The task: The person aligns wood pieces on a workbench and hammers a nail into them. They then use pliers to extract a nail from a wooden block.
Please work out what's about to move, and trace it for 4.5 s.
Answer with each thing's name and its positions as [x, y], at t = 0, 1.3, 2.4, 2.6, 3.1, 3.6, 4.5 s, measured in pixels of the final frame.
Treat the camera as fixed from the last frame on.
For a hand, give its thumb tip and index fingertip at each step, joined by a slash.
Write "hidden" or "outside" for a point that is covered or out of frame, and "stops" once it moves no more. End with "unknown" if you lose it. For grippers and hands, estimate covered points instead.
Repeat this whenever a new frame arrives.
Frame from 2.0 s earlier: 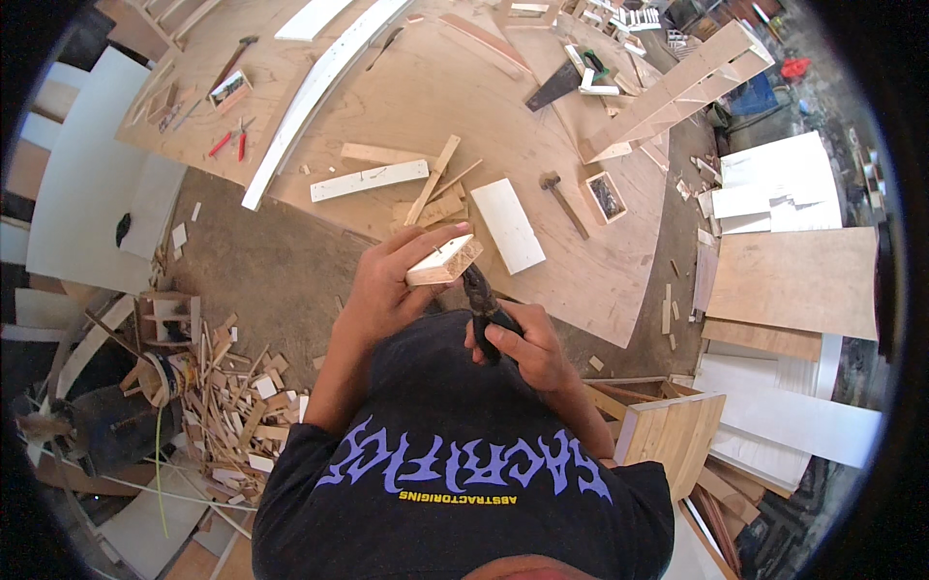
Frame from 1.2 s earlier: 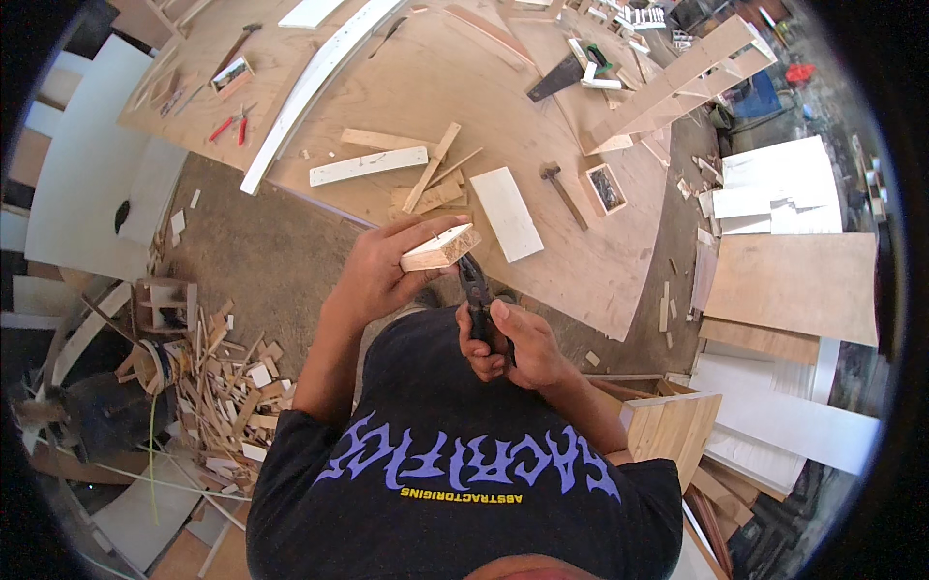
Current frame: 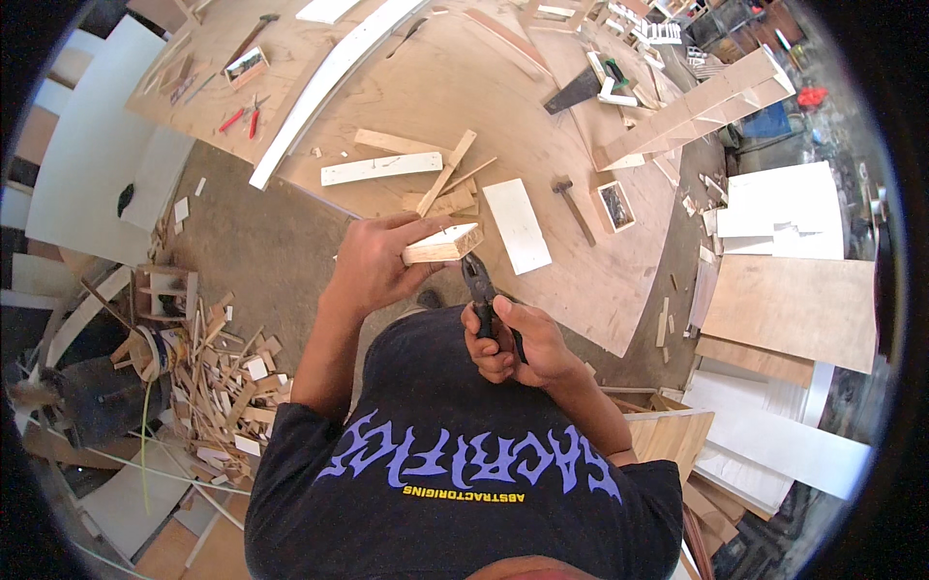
short wooden block with nails: [441, 245] [466, 268] [520, 264] [515, 246] [532, 233] [537, 228] [538, 227]
black pliers: [483, 300] [537, 285] [603, 277] [605, 278] stops
wooden-handled hammer: [573, 209] [573, 209] [573, 209] [573, 209] [571, 209] [578, 239] [569, 232]
left hand: [445, 266]/[448, 221] [456, 280]/[482, 237] [523, 257]/[508, 254] [517, 245]/[509, 233] [531, 230]/[530, 218] [533, 218]/[529, 197] [534, 217]/[528, 195]
right hand: [504, 289]/[470, 327] [527, 319]/[500, 276] [579, 293]/[593, 268] [571, 254]/[584, 231] [569, 226]/[573, 213] [581, 258]/[576, 249] [574, 256]/[578, 231]

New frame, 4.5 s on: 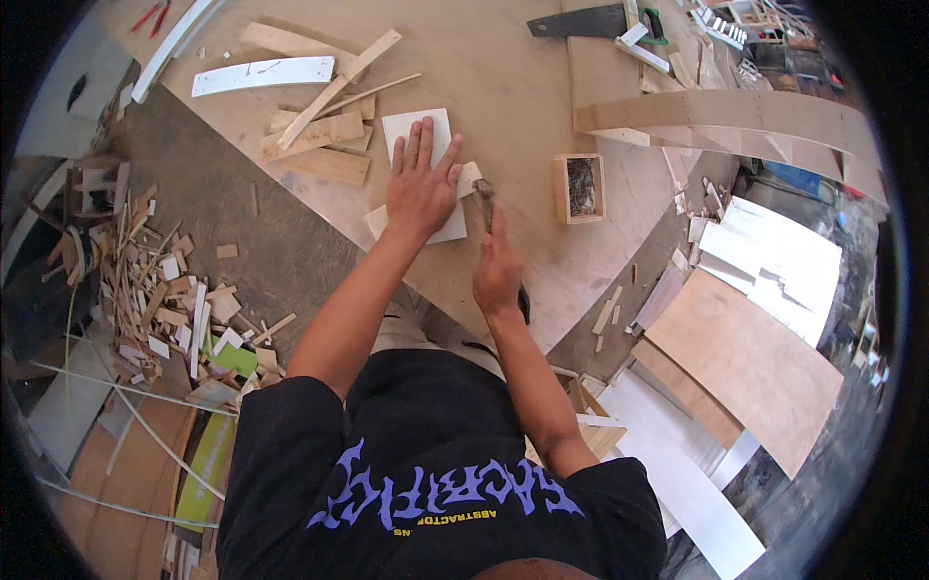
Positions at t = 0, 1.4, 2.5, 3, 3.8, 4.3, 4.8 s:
short wooden block with nails: [459, 183] [463, 181] [462, 178] [462, 176] [445, 170] [396, 215] [288, 160]
black pliers: [523, 302] [523, 302] [523, 302] [523, 302] [509, 289] [504, 283] [354, 288]
wooden-handled hammer: [488, 212] [511, 217] [503, 206] [511, 208] [523, 226] stops
left hand: [457, 167]/[458, 135] [458, 164]/[460, 132] [457, 164]/[458, 131] [456, 165]/[457, 132] [441, 195]/[436, 164] [381, 186]/[437, 165] [246, 205]/[328, 103]
right hand: [495, 239]/[513, 208] [494, 241]/[509, 206] [496, 235]/[507, 202] [496, 237]/[510, 203] [507, 257]/[536, 232] [488, 290]/[499, 297] [365, 318]/[363, 274]

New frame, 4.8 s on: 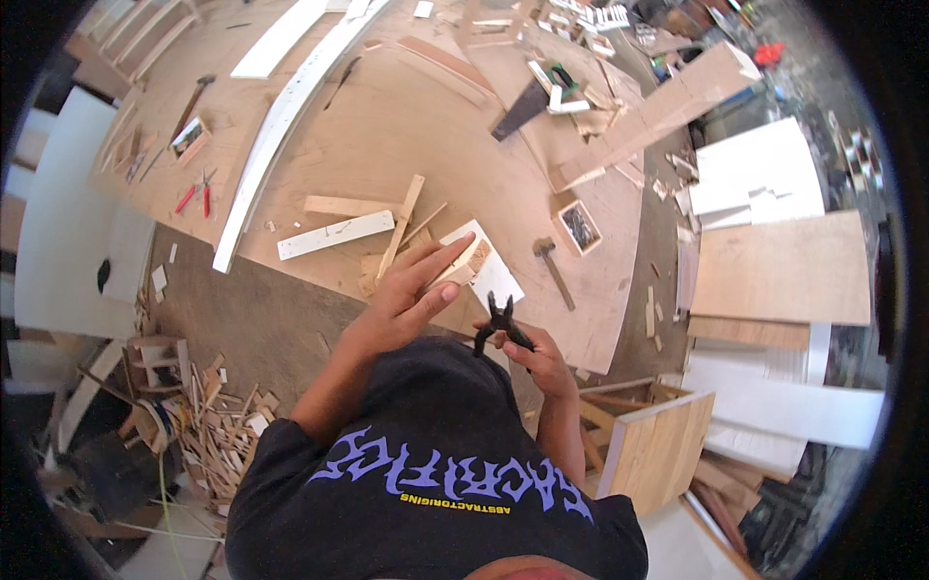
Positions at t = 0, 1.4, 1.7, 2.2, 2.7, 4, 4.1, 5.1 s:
short wooden block with nails: [462, 265] [424, 284] [416, 284] [419, 284] [412, 272] [505, 333] [513, 337] [635, 392]
black pliers: [499, 322] [439, 343] [431, 339] [441, 339] [436, 320] [534, 384] [542, 384] [654, 417]
left hand: [456, 287]/[463, 238] [415, 308]/[449, 257] [412, 310]/[430, 259] [421, 306]/[422, 263] [411, 290]/[414, 253] [508, 360]/[507, 315] [516, 363]/[514, 318] [645, 415]/[642, 361]
right hand: [506, 342]/[488, 328] [450, 353]/[425, 368] [429, 350]/[421, 373] [463, 330]/[449, 377] [424, 337]/[444, 355] [538, 403]/[530, 409] [539, 405]/[537, 404] [642, 442]/[646, 412]

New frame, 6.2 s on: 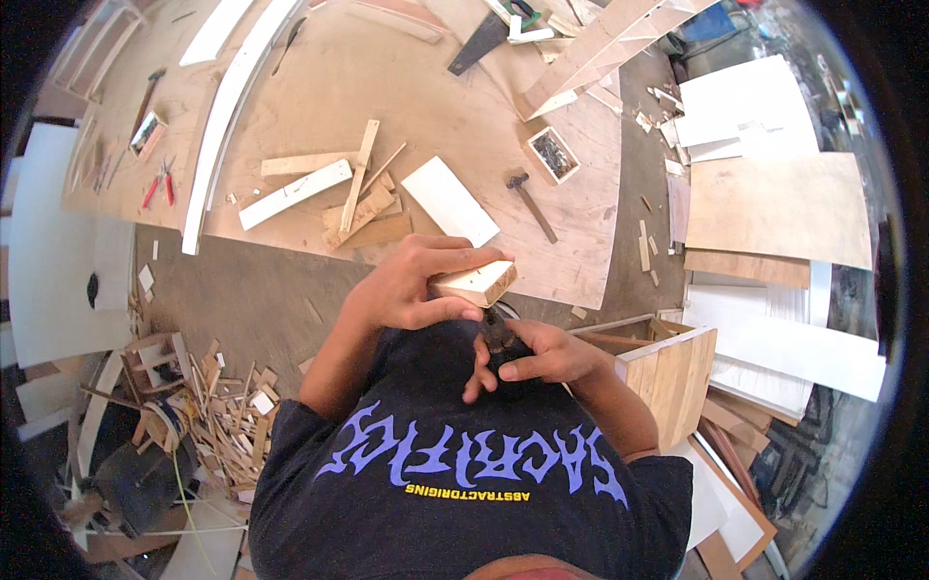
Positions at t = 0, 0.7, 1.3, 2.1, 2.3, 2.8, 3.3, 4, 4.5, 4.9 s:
short wooden block with nails: [476, 283] [442, 246] [417, 227] [482, 234] [504, 261] [554, 290] [606, 338] [632, 359] [625, 376] [605, 403]
black pliers: [499, 336] [477, 306] [458, 286] [511, 297] [531, 321] [581, 336] [624, 363] [643, 378] [642, 369] [622, 388]
left hand: [479, 323]/[504, 254] [454, 303]/[454, 219] [432, 279]/[420, 207] [496, 269]/[488, 218] [513, 299]/[510, 240] [575, 325]/[552, 259] [619, 367]/[616, 311] [646, 369]/[641, 342] [644, 380]/[630, 358] [619, 404]/[615, 383]
right hand: [507, 378]/[480, 362] [451, 317]/[465, 316] [433, 299]/[452, 298] [493, 314]/[490, 328] [516, 333]/[517, 350] [571, 357]/[578, 351] [617, 382]/[611, 358] [640, 384]/[644, 372] [640, 356]/[654, 356] [619, 415]/[619, 396]

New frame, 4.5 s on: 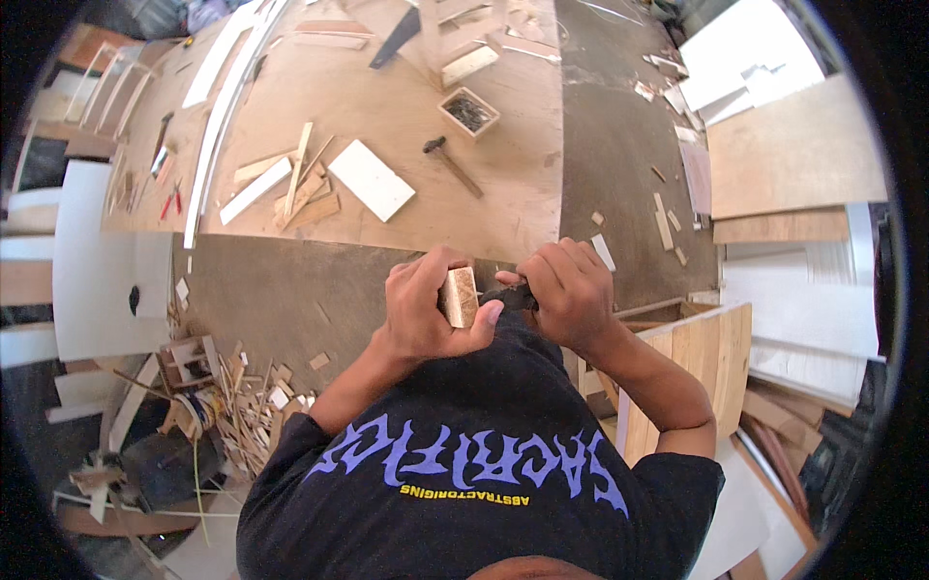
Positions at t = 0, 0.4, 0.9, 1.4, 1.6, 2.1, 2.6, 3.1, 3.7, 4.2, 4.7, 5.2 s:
short wooden block with nails: [459, 297] [419, 328] [349, 313] [237, 264] [214, 282] [191, 208] [201, 192] [185, 225] [225, 197] [290, 175] [356, 268] [392, 223]
black pliers: [514, 297] [485, 325] [423, 312] [292, 250] [272, 284] [228, 217] [237, 208] [236, 245] [272, 198] [375, 213] [438, 262] [452, 229]
left hand: [499, 305]/[466, 273] [452, 335]/[423, 298] [382, 307]/[348, 269] [263, 270]/[245, 237] [235, 292]/[220, 252] [199, 238]/[207, 189] [217, 222]/[214, 174] [196, 264]/[195, 206] [244, 241]/[232, 174] [315, 221]/[312, 170] [387, 291]/[374, 227] [424, 256]/[409, 192]
right hand: [507, 279]/[532, 278] [471, 357]/[493, 339] [405, 333]/[435, 314] [291, 240]/[310, 231] [260, 302]/[289, 284] [247, 214]/[244, 197] [253, 214]/[256, 196] [217, 271]/[244, 269] [297, 189]/[295, 171] [374, 237]/[387, 220] [442, 286]/[445, 268] [469, 235]/[463, 213]

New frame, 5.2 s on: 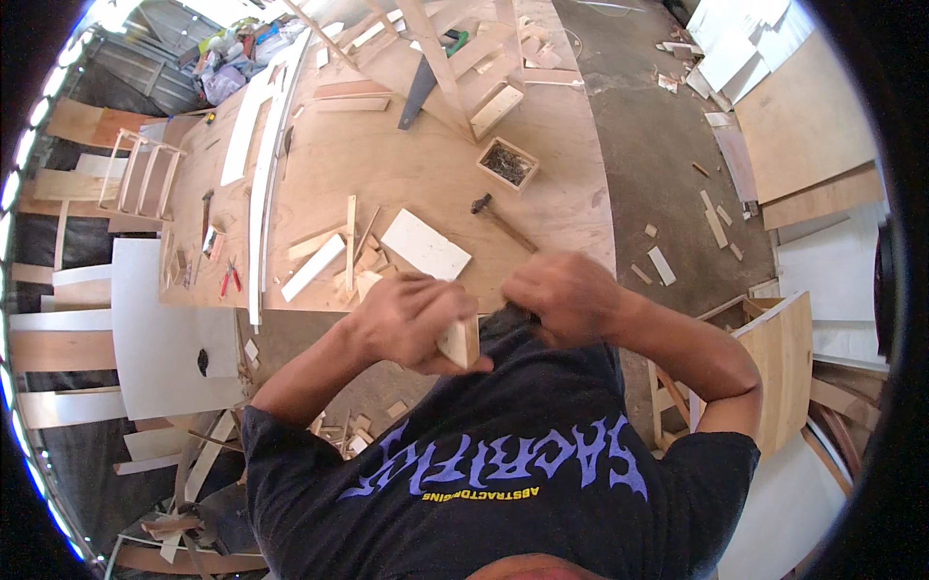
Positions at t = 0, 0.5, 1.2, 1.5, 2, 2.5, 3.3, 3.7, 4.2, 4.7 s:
short wooden block with nails: [456, 338] [439, 266] [440, 283] [426, 256] [360, 315] [266, 281] [243, 288] [266, 265] [267, 259] [260, 269]
black pliers: [512, 319] [498, 269] [499, 284] [483, 265] [419, 326] [324, 270] [294, 233] [318, 221] [320, 257] [333, 287]
left hand: [490, 362]/[467, 307] [479, 286]/[447, 261] [463, 323]/[445, 258] [448, 267]/[424, 245] [369, 356]/[372, 291] [280, 314]/[273, 259] [238, 220]/[262, 249] [260, 209]/[285, 216] [253, 237]/[289, 225] [236, 262]/[300, 230]
right hand: [529, 323]/[521, 302] [518, 273]/[519, 254] [511, 281]/[526, 272] [496, 263]/[507, 251] [419, 354]/[447, 350] [326, 270]/[340, 255] [301, 213]/[302, 211] [328, 223]/[322, 210] [303, 269]/[318, 258] [312, 297]/[325, 303]

